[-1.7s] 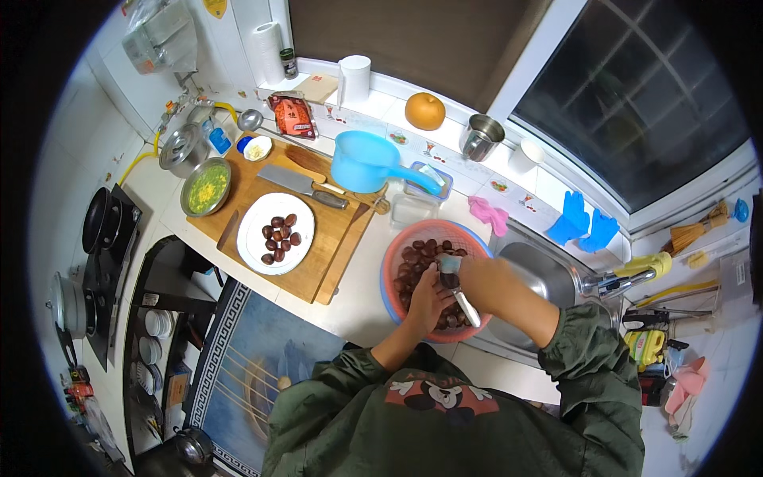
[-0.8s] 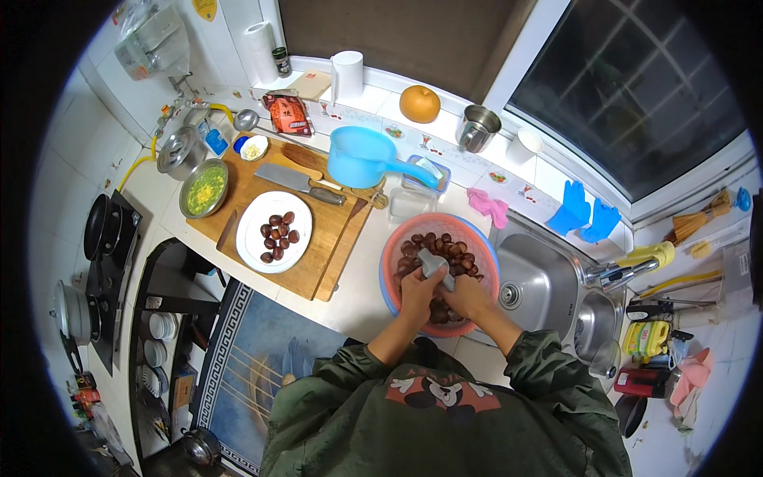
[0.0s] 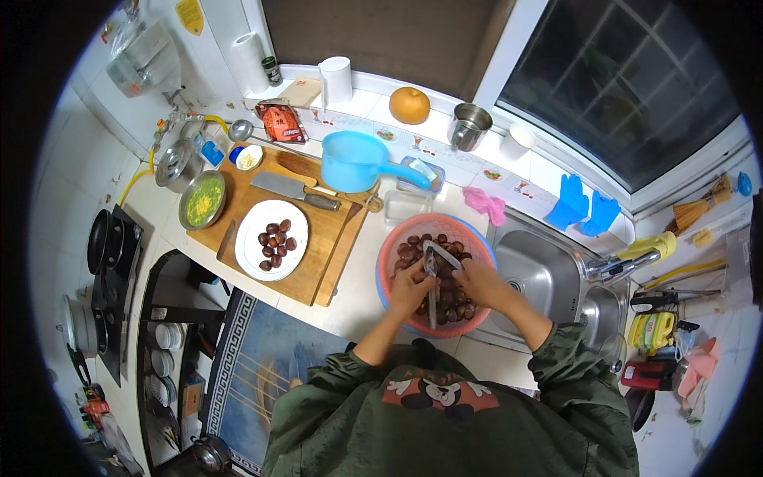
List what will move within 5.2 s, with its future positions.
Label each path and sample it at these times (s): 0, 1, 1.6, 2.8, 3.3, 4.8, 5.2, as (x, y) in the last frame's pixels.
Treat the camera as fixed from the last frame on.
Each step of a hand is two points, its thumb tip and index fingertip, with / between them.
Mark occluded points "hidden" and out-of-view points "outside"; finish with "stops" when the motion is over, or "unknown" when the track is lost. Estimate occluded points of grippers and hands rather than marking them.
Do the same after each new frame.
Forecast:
pink colander of chestnuts nested in blue basin: (435, 274) (435, 274) (435, 274) (435, 277) (433, 290) (184, 315) (168, 297)
metal chestnut cutter: (434, 262) (449, 273) (453, 257) (502, 257) (497, 253) (136, 303) (148, 194)
left hand: (435, 278)/(437, 259) (447, 288)/(436, 277) (313, 253)/(302, 243) (389, 288)/(375, 284) (396, 312)/(394, 304) (187, 362)/(182, 354) (169, 344)/(166, 335)
right hand: (452, 275)/(464, 275) (460, 288)/(468, 297) (486, 267)/(493, 278) (501, 277)/(493, 275) (502, 270)/(496, 271) (153, 302)/(150, 290) (155, 193)/(156, 198)

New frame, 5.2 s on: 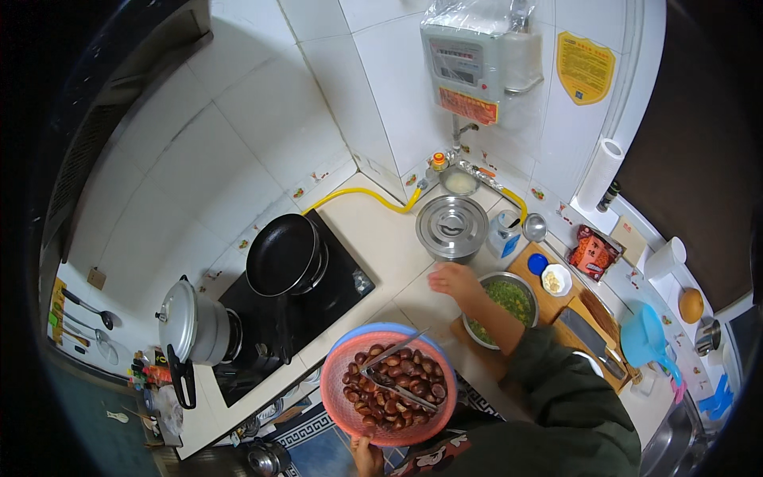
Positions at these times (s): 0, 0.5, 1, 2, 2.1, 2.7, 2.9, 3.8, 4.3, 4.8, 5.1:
pink colander of chestnuts nested in blue basin: (389, 385) (390, 363) (391, 341) (415, 313) (426, 310) (441, 297) (435, 295) (435, 289) (478, 310) (499, 313) (503, 313)
white plate: (588, 364) (588, 364) (588, 364) (588, 364) (588, 364) (588, 364) (588, 364) (570, 391) (568, 391) (572, 391) (586, 377)
steel bowl of green and yellow food: (503, 308) (503, 308) (503, 308) (562, 322) (575, 329) (628, 428) stops
steel pot with lid: (452, 228) (456, 217) (459, 208) stops
small batch of scored chestnuts: (575, 398) (575, 398) (575, 398) (575, 398) (575, 398) (575, 398) (575, 398) (572, 396) (571, 397) (574, 397) (591, 383)
right hand: (440, 270)/(432, 272) (456, 243)/(459, 241) (555, 269)/(548, 271) (561, 360)/(555, 356) (572, 369)/(568, 363) (605, 456)/(602, 452) (600, 461)/(596, 458) (575, 428)/(571, 424) (570, 424)/(566, 422) (575, 423)/(570, 422) (597, 411)/(590, 412)

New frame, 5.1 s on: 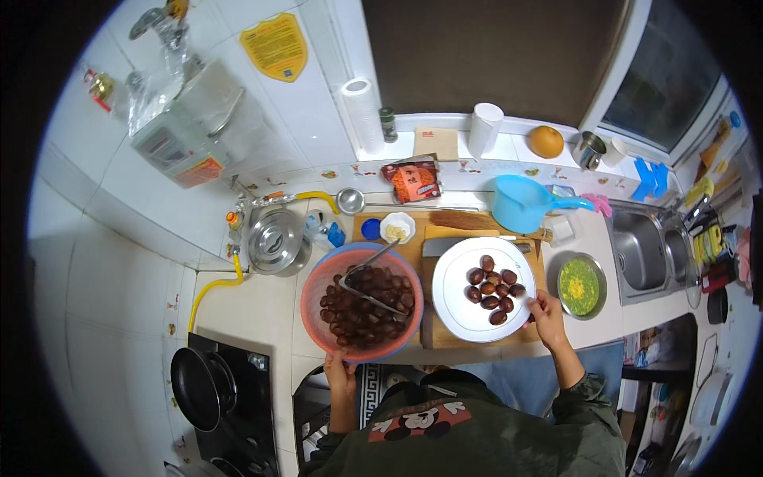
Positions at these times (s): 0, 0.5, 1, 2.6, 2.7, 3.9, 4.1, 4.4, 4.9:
pink colander of chestnuts nested in blue basin: (361, 302) (346, 306) stops
white plate: (483, 289) (320, 303) (193, 374) (199, 319) (215, 311) (478, 312) stops
small batch of scored chestnuts: (494, 289) (318, 301) (190, 370) hidden hidden (197, 394) stops
left hand: (343, 348)/(340, 342) (303, 388)/(291, 385) (171, 416)/(161, 408) (207, 388)/(188, 372) (204, 390)/(186, 374) (355, 318)/(356, 313) (360, 316)/(362, 311) (369, 311)/(363, 303) (371, 305)/(362, 292)
right hand: (528, 298)/(522, 303) (377, 274)/(375, 282) (208, 347)/(211, 351) (231, 300)/(238, 306) (255, 296)/(260, 301) (433, 261)/(427, 239) (395, 250)/(384, 240) (408, 255)/(402, 252) (413, 255)/(412, 253)

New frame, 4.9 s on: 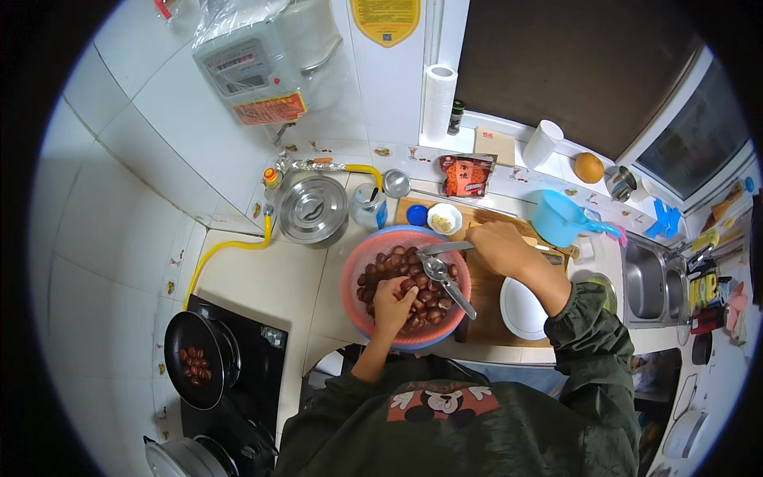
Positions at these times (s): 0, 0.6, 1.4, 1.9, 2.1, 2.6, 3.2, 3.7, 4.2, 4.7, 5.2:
metal chestnut cutter: (435, 265) (420, 264) (414, 271) stops
brown chestnut: (407, 285) (406, 273) (409, 272) (419, 275) (419, 275) (416, 276) (409, 280) hidden hidden hidden hidden
left hand: (413, 291)/(405, 276) (412, 280)/(403, 264) (418, 275)/(408, 266) (411, 269)/(410, 263) (409, 269)/(410, 263) (409, 272)/(405, 264) (426, 278)/(406, 265) (393, 267)/(400, 260) (412, 279)/(405, 268) (411, 280)/(404, 268) (417, 289)/(408, 262)
right hand: (479, 246)/(477, 245) (444, 249)/(444, 247) (434, 263)/(437, 260) (433, 267)/(437, 259) (433, 268)/(436, 260) (438, 273)/(439, 269) (434, 277)/(436, 272) (435, 297)/(442, 280) (414, 309)/(428, 301) (413, 308)/(428, 301) (420, 297)/(429, 282)

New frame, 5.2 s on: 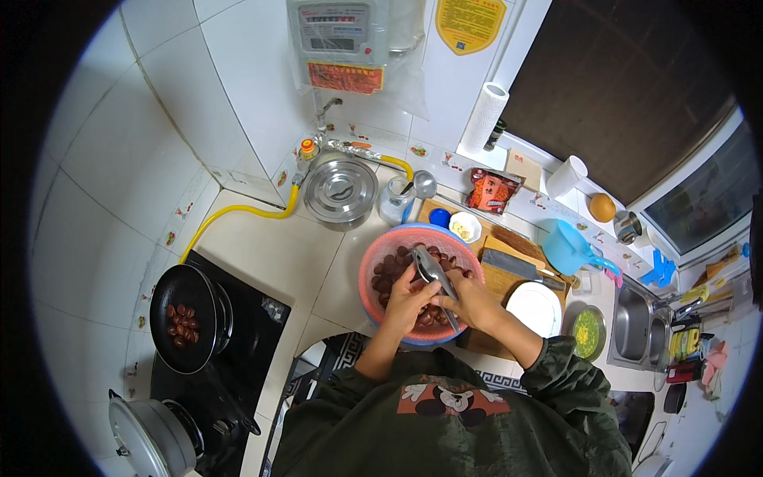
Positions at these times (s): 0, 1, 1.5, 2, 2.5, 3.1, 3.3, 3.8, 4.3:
metal chestnut cutter: (430, 271) (428, 277) (428, 275) (468, 246) (467, 240) (468, 250) (464, 248) (447, 253) (438, 270)
brown chestnut: hidden (441, 288) (422, 291) (268, 313) hidden hidden hidden hidden hidden
brown chestnut: hidden hidden hidden hidden hidden hidden hidden (413, 270) (428, 279)
left hand: (437, 285)/(430, 259) (448, 296)/(438, 277) (430, 299)/(417, 281) (274, 316)/(264, 310) (203, 327)/(189, 322) (381, 287)/(383, 281) (386, 285)/(388, 277) (412, 273)/(410, 259) (439, 281)/(428, 269)
right hand: (439, 293)/(448, 281) (456, 313)/(454, 316) (449, 312)/(442, 308) (476, 282)/(468, 272) (470, 275)/(463, 267) (476, 288)/(470, 282) (480, 284)/(477, 278) (473, 270)/(479, 262) (464, 282)/(462, 274)

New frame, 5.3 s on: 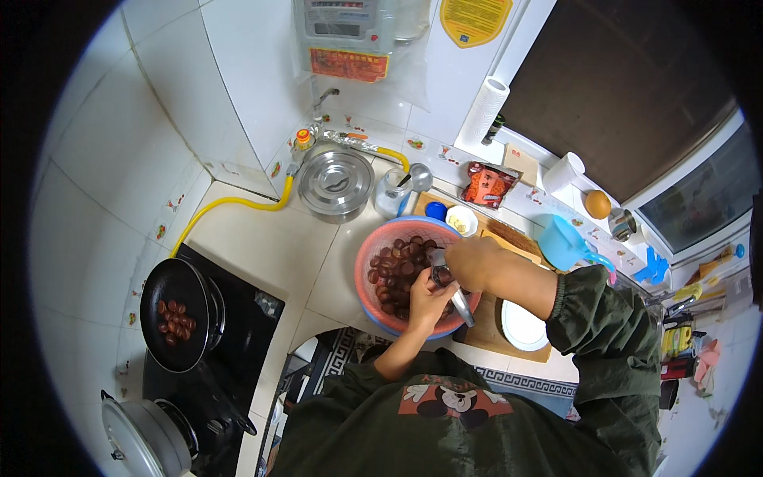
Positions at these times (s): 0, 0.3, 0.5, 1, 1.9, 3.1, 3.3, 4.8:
metal chestnut cutter: (444, 275) (443, 277) (444, 277) (432, 268) (430, 271) (443, 278) (439, 257) (458, 254)
left hand: (454, 284)/(446, 269) (454, 282)/(450, 275) (448, 279)/(450, 274) (439, 268)/(436, 263) (433, 282)/(432, 269) (444, 291)/(430, 281) (433, 292)/(423, 278) (406, 272)/(404, 264)
right hand: (464, 279)/(463, 270) (462, 281)/(462, 273) (465, 278)/(462, 272) (446, 291)/(458, 275) (428, 303)/(433, 306) (457, 301)/(458, 301) (472, 279)/(467, 278) (488, 272)/(494, 264)

